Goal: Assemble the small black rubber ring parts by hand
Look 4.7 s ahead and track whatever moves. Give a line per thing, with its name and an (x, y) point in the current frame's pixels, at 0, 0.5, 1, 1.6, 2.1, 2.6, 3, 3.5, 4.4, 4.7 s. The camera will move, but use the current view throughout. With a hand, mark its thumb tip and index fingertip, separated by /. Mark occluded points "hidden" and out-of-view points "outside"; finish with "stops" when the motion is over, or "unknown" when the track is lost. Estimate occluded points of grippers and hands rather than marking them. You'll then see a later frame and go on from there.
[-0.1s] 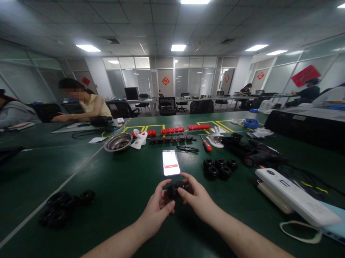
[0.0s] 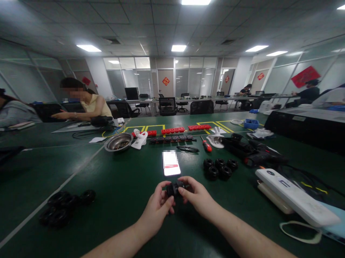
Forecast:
black round threaded ring assembly: (175, 189) (174, 194) (175, 190) (173, 195) (172, 199) (174, 190) (170, 197) (172, 189) stops
left hand: (174, 196)/(171, 184) (168, 186)/(171, 187) (171, 192)/(174, 188) (167, 186)/(172, 191) (164, 188)/(171, 206) (174, 197)/(173, 189) (163, 188)/(170, 202) (171, 194)/(171, 192) (169, 192)/(171, 186) (174, 196)/(171, 188)
right hand: (179, 189)/(178, 180) (179, 204)/(170, 190) (177, 197)/(177, 182) (175, 203)/(176, 181) (178, 208)/(170, 189) (176, 197)/(175, 181) (176, 208)/(168, 188) (178, 195)/(178, 179) (176, 201)/(173, 183) (176, 197)/(175, 183)

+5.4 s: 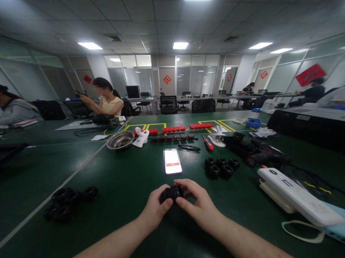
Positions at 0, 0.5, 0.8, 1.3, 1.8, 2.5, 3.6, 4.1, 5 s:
left hand: (173, 198)/(174, 198) (164, 184)/(170, 194) (168, 187)/(171, 184) (178, 198)/(173, 190) (172, 188)/(170, 192) (176, 195)/(176, 193) (172, 194)/(173, 192) (170, 186)/(175, 187) (177, 198)/(174, 185)
right hand: (178, 199)/(174, 182) (177, 208)/(170, 188) (179, 195)/(175, 179) (183, 183)/(179, 180) (178, 202)/(175, 182) (180, 197)/(178, 183) (179, 202)/(172, 184) (179, 194)/(177, 179) (182, 187)/(180, 176)

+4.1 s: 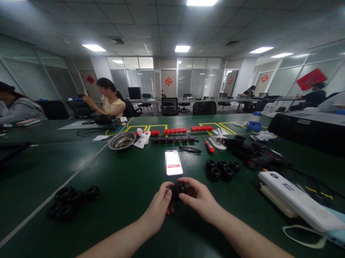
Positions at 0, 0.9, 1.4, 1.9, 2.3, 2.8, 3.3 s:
left hand: (172, 187)/(176, 189) (178, 199)/(175, 186) (169, 185)/(173, 183) (178, 195)/(177, 184) (170, 187)/(173, 197) (173, 191)/(173, 184) (176, 193)/(176, 194)
right hand: (180, 195)/(178, 181) (183, 188)/(181, 177) (183, 201)/(174, 184) (184, 189)/(177, 179) (180, 205)/(177, 188) (181, 198)/(179, 179) (179, 196)/(178, 182)

